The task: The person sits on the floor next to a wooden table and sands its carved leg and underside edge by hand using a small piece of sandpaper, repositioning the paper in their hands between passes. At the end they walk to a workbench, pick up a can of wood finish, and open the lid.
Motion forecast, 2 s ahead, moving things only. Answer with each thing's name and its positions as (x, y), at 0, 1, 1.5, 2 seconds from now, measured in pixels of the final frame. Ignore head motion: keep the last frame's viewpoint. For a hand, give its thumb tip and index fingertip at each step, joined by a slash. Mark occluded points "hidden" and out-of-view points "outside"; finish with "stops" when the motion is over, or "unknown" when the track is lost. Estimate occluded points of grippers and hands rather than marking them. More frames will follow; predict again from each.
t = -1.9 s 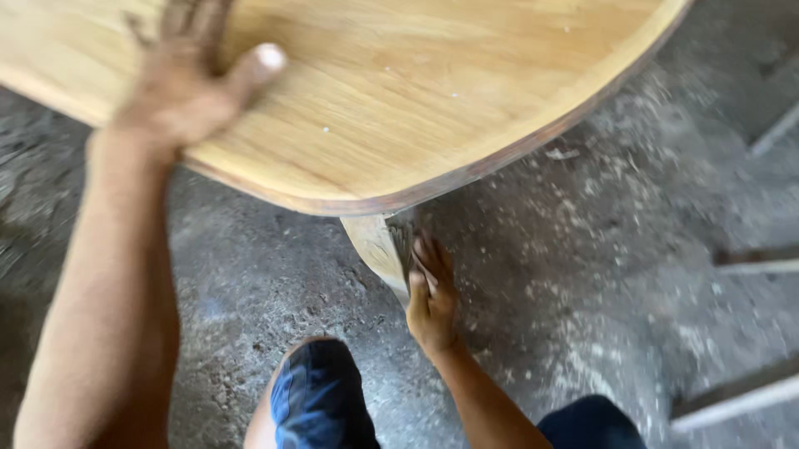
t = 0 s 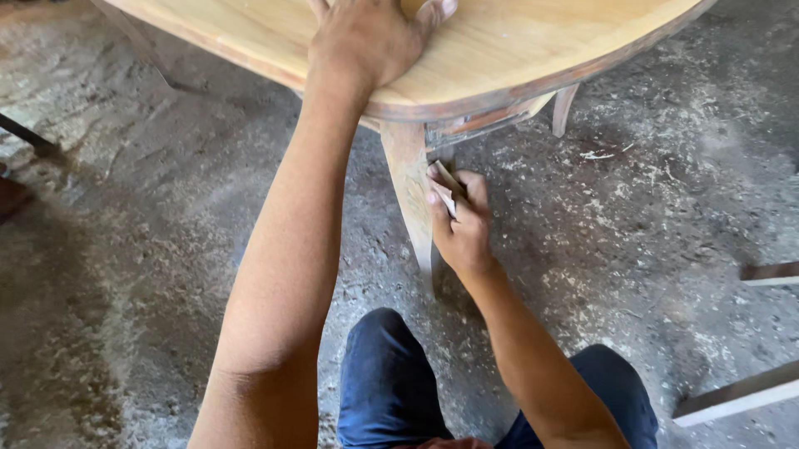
small folded piece of sandpaper: (444, 187) (496, 294) (436, 350) (409, 352)
right hand: (444, 211)/(443, 196) (494, 292)/(501, 281) (450, 335)/(446, 344) (423, 356)/(422, 345)

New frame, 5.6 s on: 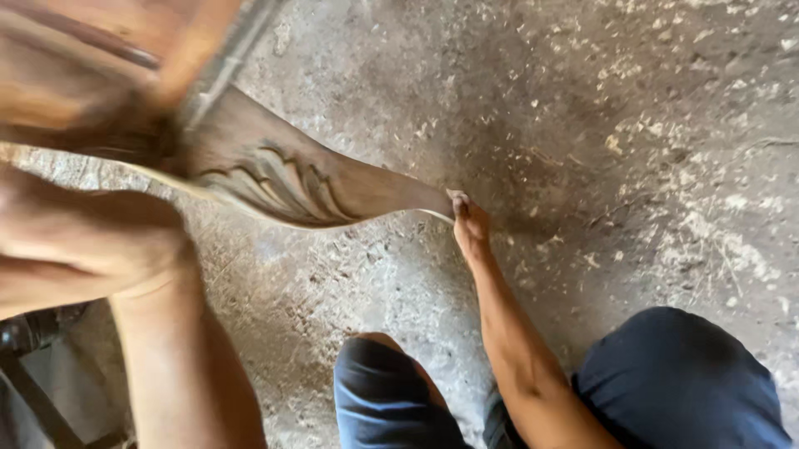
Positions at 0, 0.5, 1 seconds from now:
small folded piece of sandpaper: (457, 198) (401, 172) (361, 169)
right hand: (447, 169)/(439, 172) (390, 162)/(379, 130) (357, 179)/(340, 144)

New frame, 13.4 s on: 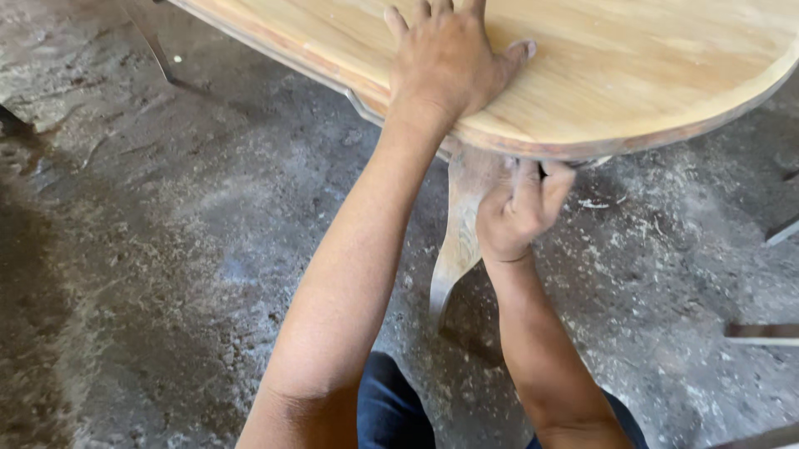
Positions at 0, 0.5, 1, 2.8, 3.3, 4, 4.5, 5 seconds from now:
small folded piece of sandpaper: (522, 166) (517, 164) (509, 182) (527, 169) (524, 175) (559, 182) (509, 186) (597, 178)
right hand: (517, 177)/(523, 151) (518, 175)/(523, 151) (513, 179)/(519, 156) (524, 178)/(534, 154) (529, 171)/(535, 152) (557, 183)/(543, 174) (536, 185)/(522, 181) (583, 183)/(580, 178)

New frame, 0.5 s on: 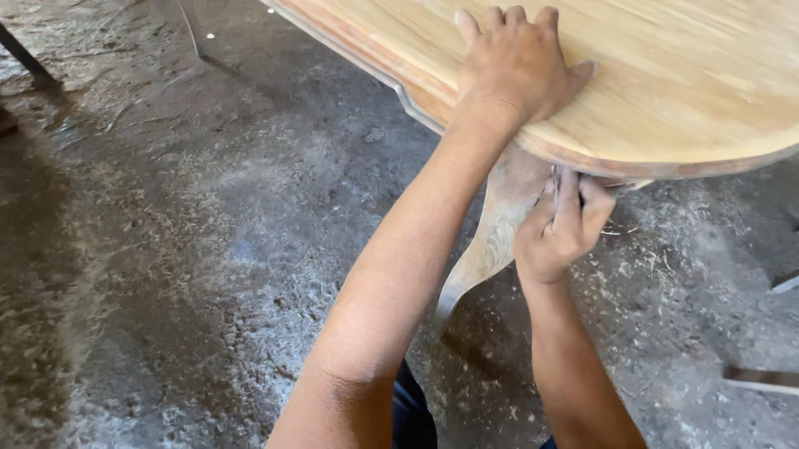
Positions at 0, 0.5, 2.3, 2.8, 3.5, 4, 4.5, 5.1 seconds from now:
small folded piece of sandpaper: (558, 181) (547, 197) (567, 187) (561, 192) (591, 203) (541, 201) (628, 205) (600, 205)
right hand: (557, 191)/(566, 168) (551, 194)/(562, 173) (562, 195)/(576, 173) (567, 189)/(576, 171) (589, 205)/(576, 193) (568, 203)/(555, 198) (614, 207)/(612, 202) (577, 198)/(571, 211)

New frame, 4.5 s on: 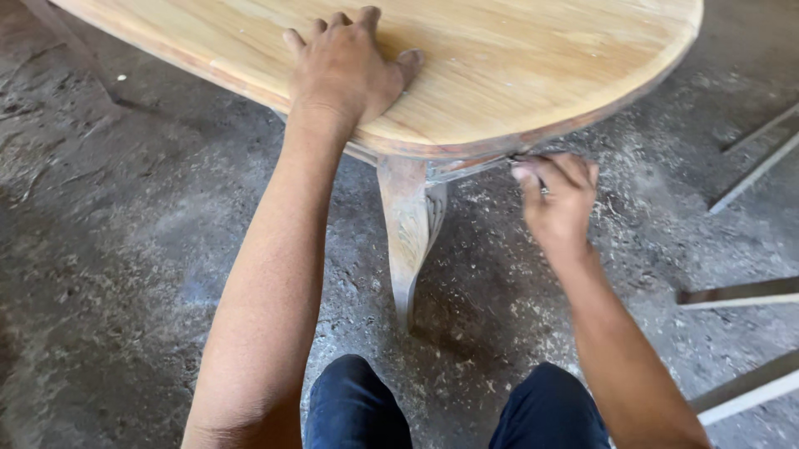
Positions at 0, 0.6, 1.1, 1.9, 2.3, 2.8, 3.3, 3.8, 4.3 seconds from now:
small folded piece of sandpaper: (524, 167) (500, 173) (464, 182) (467, 183) (496, 164) (472, 170) (536, 159) (468, 185) (473, 186)
right hand: (512, 172)/(510, 168) (478, 171)/(476, 185) (460, 173)/(464, 182) (465, 165)/(463, 172) (488, 165)/(497, 161) (469, 170)/(475, 162) (503, 167)/(513, 158) (479, 183)/(469, 172) (460, 186)/(462, 181)

